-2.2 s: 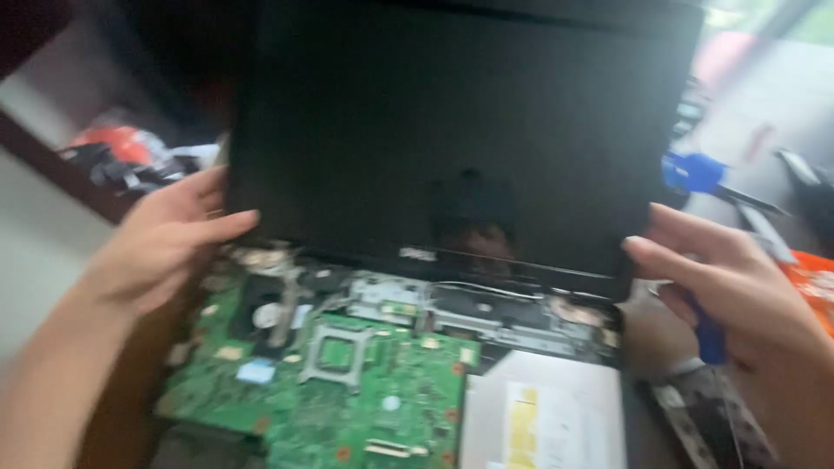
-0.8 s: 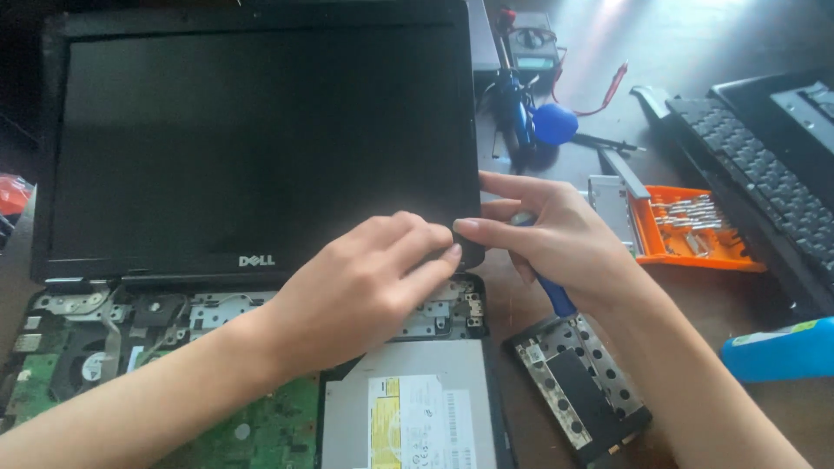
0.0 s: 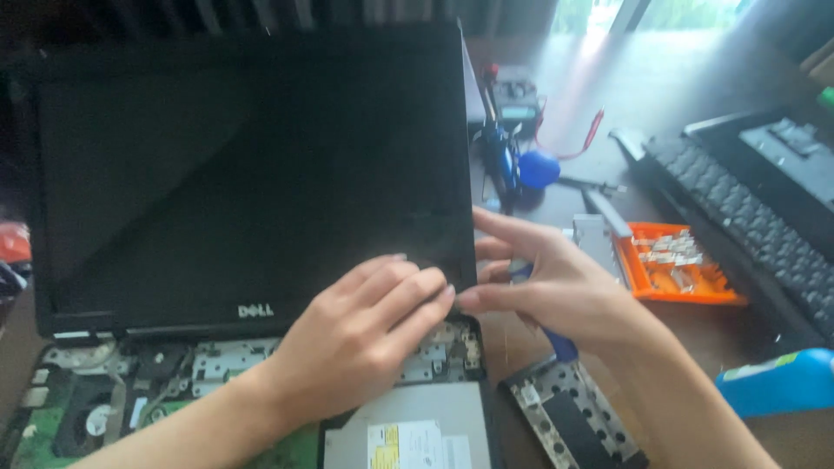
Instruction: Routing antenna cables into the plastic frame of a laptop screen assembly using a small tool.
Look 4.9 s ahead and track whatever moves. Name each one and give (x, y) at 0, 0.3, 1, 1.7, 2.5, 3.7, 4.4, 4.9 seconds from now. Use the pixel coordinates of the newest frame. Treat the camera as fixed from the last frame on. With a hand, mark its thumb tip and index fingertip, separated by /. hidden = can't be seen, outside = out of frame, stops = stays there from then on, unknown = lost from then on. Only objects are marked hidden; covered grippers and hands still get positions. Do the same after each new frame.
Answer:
black Dell laptop with screen assembly: (250, 182) (249, 187) (244, 184) (244, 182) (253, 201) (218, 186) (164, 170) (188, 170)
blue-handled screwdriver: (559, 343) (563, 343) (556, 345) (557, 347) (546, 338) (571, 332) (577, 330) (551, 256)
left hand: (431, 329)/(453, 299) (441, 337)/(445, 310) (429, 319)/(442, 291) (431, 326)/(442, 286) (410, 257)/(407, 213) (265, 12)/outside (517, 47)/(434, 17) (487, 51)/(435, 12)
right hand: (466, 295)/(459, 208) (463, 291)/(464, 213) (459, 300)/(469, 211) (456, 287)/(452, 216) (455, 265)/(455, 218) (478, 242)/(454, 205) (479, 239)/(452, 179) (470, 245)/(451, 201)

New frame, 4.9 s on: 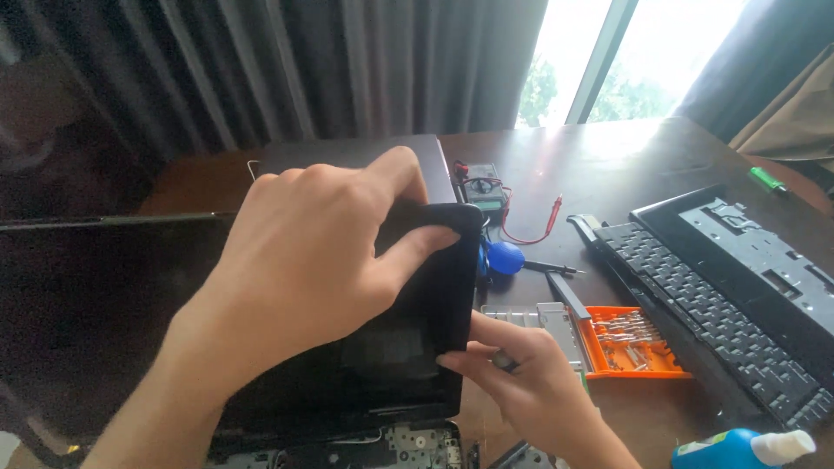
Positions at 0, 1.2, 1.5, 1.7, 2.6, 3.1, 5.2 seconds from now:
black Dell laptop with screen assembly: (222, 332) (275, 354) (272, 349) (269, 350) (209, 340) (191, 332) hidden
blue-handled screwdriver: (511, 369) hidden hidden hidden (618, 341) hidden hidden
left hand: (444, 237)/(406, 207) (454, 254)/(414, 230) (454, 249)/(413, 219) (452, 248)/(415, 215) (453, 235)/(417, 202) (443, 219)/(422, 188) unknown
right hand: (445, 359)/(428, 320) (526, 333)/(517, 343) (513, 331)/(498, 333) (509, 331)/(492, 337) (537, 273)/(528, 277) (467, 214)/(471, 221) outside

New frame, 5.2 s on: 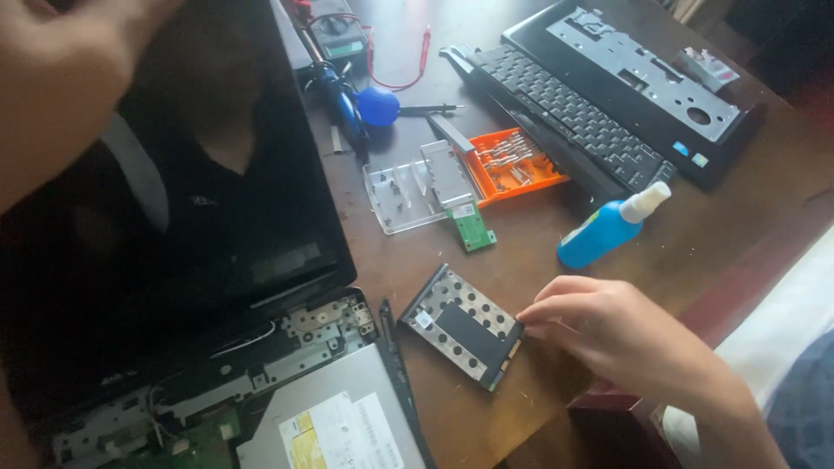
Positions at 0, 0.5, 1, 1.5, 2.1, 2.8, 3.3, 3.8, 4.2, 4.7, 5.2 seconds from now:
black Dell laptop with screen assembly: hidden hidden (114, 137) (14, 201) (35, 226) (67, 238) (56, 231) (68, 237) (71, 240) (64, 239) (72, 239)
right hand: (536, 328)/(522, 330) (545, 320)/(514, 325) (542, 334)/(522, 326) (499, 270)/(484, 258) (254, 43)/(255, 50) (268, 78)/(258, 84) (152, 80)/(142, 87) (123, 109)/(131, 114) (137, 126)/(141, 128) (120, 107)/(129, 114) (124, 113)/(135, 120)

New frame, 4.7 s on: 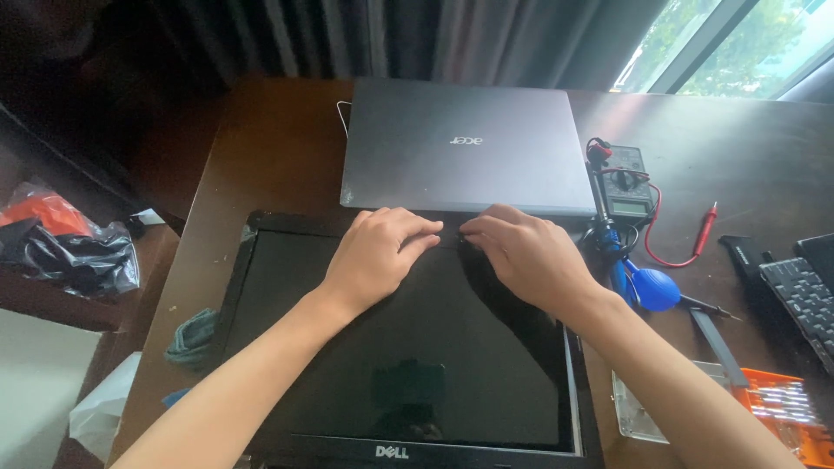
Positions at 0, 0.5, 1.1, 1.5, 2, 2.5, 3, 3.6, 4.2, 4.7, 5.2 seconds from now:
blue-handled screwdriver: hidden hidden (560, 303) (537, 296) (530, 256) (514, 215) (560, 217) (567, 209) (566, 204) (564, 211) (572, 214)
left hand: (436, 236)/(438, 231) (436, 235)/(438, 230) (467, 229)/(472, 209) (455, 225)/(456, 207) (507, 271)/(497, 261) (501, 247)/(500, 248) (461, 238)/(463, 232) (460, 223)/(463, 227) (449, 234)/(450, 233) (464, 246)/(470, 241) (463, 236)/(472, 238)
right hand: (475, 235)/(470, 234) (470, 236)/(467, 235) (492, 220)/(482, 222) (481, 217)/(476, 219) (611, 161)/(571, 174) (551, 172)/(508, 173) (611, 191)/(553, 195) (625, 182)/(568, 184) (617, 177)/(563, 181) (609, 190)/(562, 189) (621, 199)/(575, 183)

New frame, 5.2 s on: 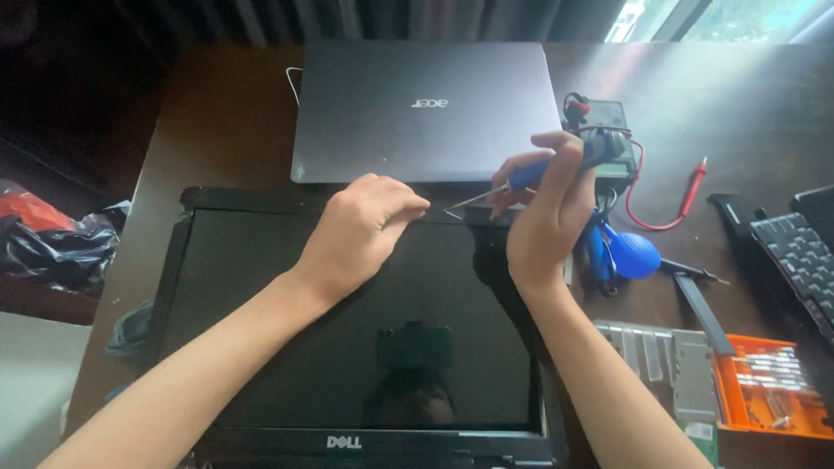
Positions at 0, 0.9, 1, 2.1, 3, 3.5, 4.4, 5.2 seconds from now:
blue-handled screwdriver: (528, 176) (525, 176) (526, 175) (528, 178) (532, 186) (505, 179) (435, 118) (425, 133)
left hand: (418, 209)/(428, 210) (412, 204)/(421, 209) (416, 204)/(424, 212) (427, 212)/(427, 224) (414, 222)/(418, 208) (414, 229)/(424, 219) (428, 204)/(430, 204) (433, 204)/(439, 192)
right hand: (578, 153)/(533, 140) (570, 161)/(530, 141) (568, 160)/(528, 142) (571, 161)/(530, 146) (524, 178)/(500, 181) (469, 182)/(468, 180) (412, 153)/(433, 119) (399, 125)/(399, 76)

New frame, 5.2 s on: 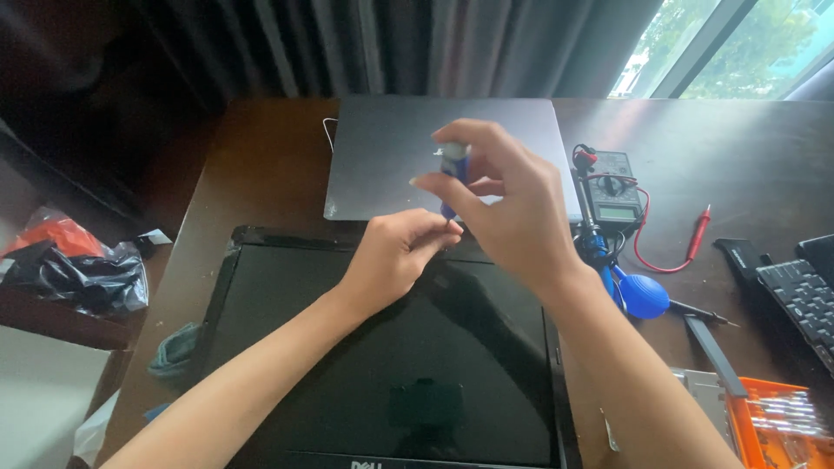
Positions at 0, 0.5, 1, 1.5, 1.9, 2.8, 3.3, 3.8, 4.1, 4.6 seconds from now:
blue-handled screwdriver: (452, 182) (448, 202) (463, 184) (466, 188) (472, 198) (481, 208) (471, 222) (459, 195) (471, 188) (454, 182)
left hand: (456, 243)/(461, 233) (455, 241)/(465, 235) (471, 216)/(475, 159) (491, 168)/(514, 110) (497, 159)/(515, 121) (513, 175)/(519, 150) (490, 191)/(514, 155) (497, 194)/(503, 163) (480, 180)/(512, 146) (478, 205)/(471, 158)
right hand: (433, 178)/(435, 138) (438, 180)/(427, 136) (503, 179)/(491, 150) (474, 251)/(469, 246) (475, 251)/(470, 249) (474, 256)/(470, 247) (475, 255)/(471, 250) (470, 252)/(473, 243) (470, 251)/(461, 239) (439, 240)/(442, 231)

